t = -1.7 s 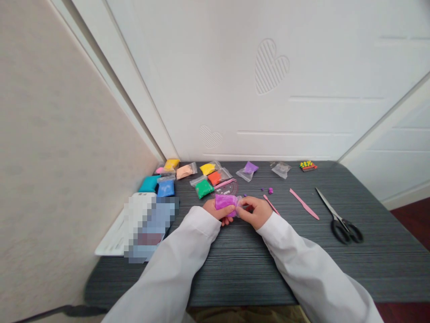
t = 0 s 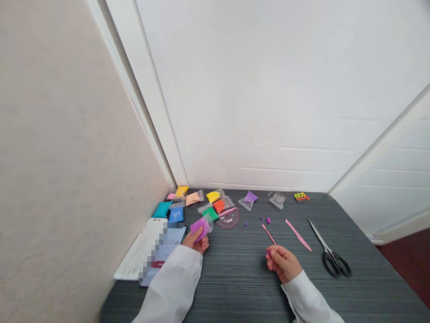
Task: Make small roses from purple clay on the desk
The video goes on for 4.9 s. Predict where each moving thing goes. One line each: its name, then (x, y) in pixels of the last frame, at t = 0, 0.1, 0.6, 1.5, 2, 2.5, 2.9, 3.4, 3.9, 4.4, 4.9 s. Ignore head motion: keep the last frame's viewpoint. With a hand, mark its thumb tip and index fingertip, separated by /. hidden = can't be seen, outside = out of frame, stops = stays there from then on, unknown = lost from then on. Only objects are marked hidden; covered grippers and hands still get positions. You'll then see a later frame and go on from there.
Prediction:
bag of magenta-purple clay: (202, 227) (202, 229) (207, 227) (209, 228) (224, 240) (231, 243) stops
small piece of magenta-purple clay: (268, 252) hidden hidden hidden hidden hidden (259, 261) (258, 266) (256, 271) (255, 276) (253, 272)
left hand: (205, 227)/(211, 224) (205, 227)/(211, 224) (207, 227)/(209, 224) (213, 229)/(207, 218) (224, 240)/(220, 222) (227, 241)/(223, 226) (224, 237)/(222, 225) unknown
right hand: (271, 251)/(264, 245) (269, 253)/(263, 249) (275, 247)/(268, 242) (249, 262)/(249, 265) (252, 270)/(246, 270) (255, 265)/(251, 269) (259, 263)/(250, 259) (252, 259)/(251, 258) (246, 259)/(244, 255) (251, 285)/(256, 280) (256, 275)/(250, 272)

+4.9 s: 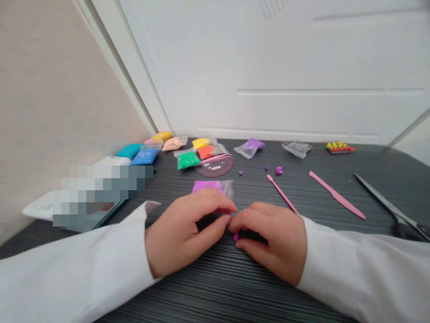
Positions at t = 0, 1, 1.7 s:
bag of magenta-purple clay: (212, 188) (212, 188) (217, 197)
left hand: (227, 217)/(236, 217) (226, 214)/(229, 211) (216, 204)/(229, 188)
right hand: (241, 242)/(231, 236) (247, 260)/(227, 242) (246, 260)/(232, 231)

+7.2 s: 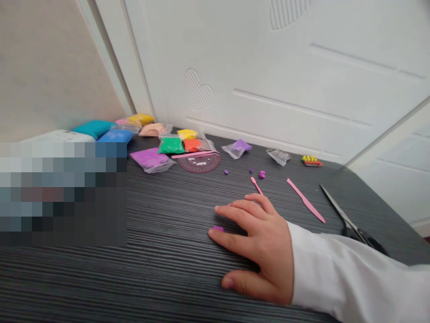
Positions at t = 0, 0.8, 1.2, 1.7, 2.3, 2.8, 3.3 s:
small piece of magenta-purple clay: (218, 229) (222, 224) (224, 222) (222, 231) (218, 230) (215, 230) (209, 235)
right hand: (222, 280)/(212, 228) (217, 262)/(212, 218) (223, 236)/(216, 220) (223, 255)/(219, 221) (228, 233)/(213, 231) (234, 233)/(213, 236) (227, 257)/(210, 234)

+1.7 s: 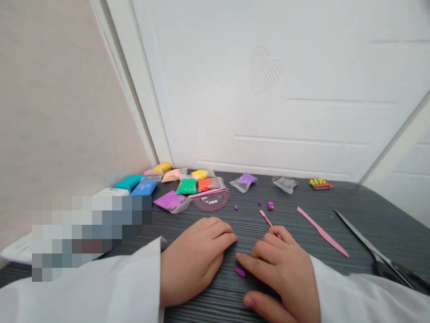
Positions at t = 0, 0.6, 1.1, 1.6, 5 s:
small piece of magenta-purple clay: (240, 272) (236, 272) (233, 271) (228, 278) (237, 273)
left hand: (225, 247)/(243, 243) (224, 247)/(240, 248) (223, 244)/(238, 245) (225, 245)/(239, 244) (219, 233)/(222, 232)
right hand: (243, 301)/(235, 261) (245, 275)/(230, 272) (250, 274)/(231, 279) (247, 303)/(228, 277) (243, 276)/(246, 281)

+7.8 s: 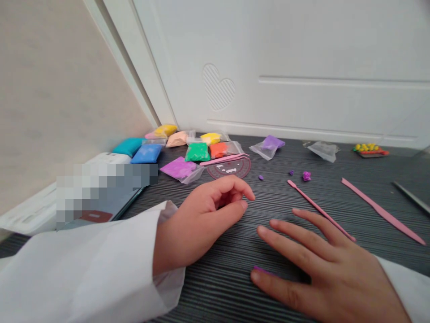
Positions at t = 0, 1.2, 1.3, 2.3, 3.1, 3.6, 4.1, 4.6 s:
small piece of magenta-purple clay: (262, 270) (263, 252) (263, 251) (258, 266) (260, 266) (262, 253) (263, 240) (265, 239)
right hand: (283, 302)/(252, 265) (279, 320)/(249, 261) outside/(250, 252) outside/(251, 261) (278, 321)/(248, 263) outside/(247, 258) (279, 312)/(254, 225) outside/(248, 237)

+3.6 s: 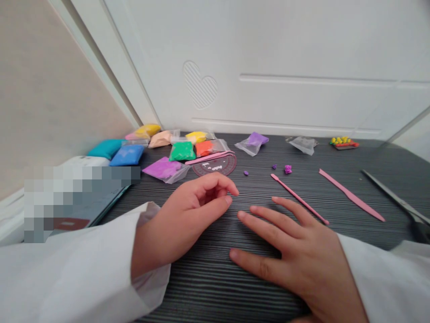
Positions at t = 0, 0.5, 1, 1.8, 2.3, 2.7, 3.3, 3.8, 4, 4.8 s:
small piece of magenta-purple clay: (247, 244) (248, 232) (249, 231) (252, 229) (252, 226) (249, 215) (247, 219) (247, 224) stops
pink plastic clay knife: (351, 196) (351, 196) (351, 196) (349, 194) (350, 185) (350, 188) (301, 193) (275, 214) (274, 220) (275, 225)
left hand: (232, 198)/(235, 199) (232, 197)/(235, 200) (229, 195)/(233, 196) (236, 230)/(247, 213) (236, 219)/(236, 223) (235, 218)/(238, 218) (237, 239)/(244, 248) (239, 249)/(249, 254) (239, 245)/(257, 245) (245, 243)/(254, 244)
right hand: outside/(231, 251) (261, 296)/(238, 219) (257, 314)/(233, 230) (322, 179)/(338, 180) (323, 177)/(333, 176) (339, 173)/(315, 162) (307, 194)/(288, 194) (290, 222)/(266, 214) (288, 239)/(261, 219) (285, 236)/(264, 225)

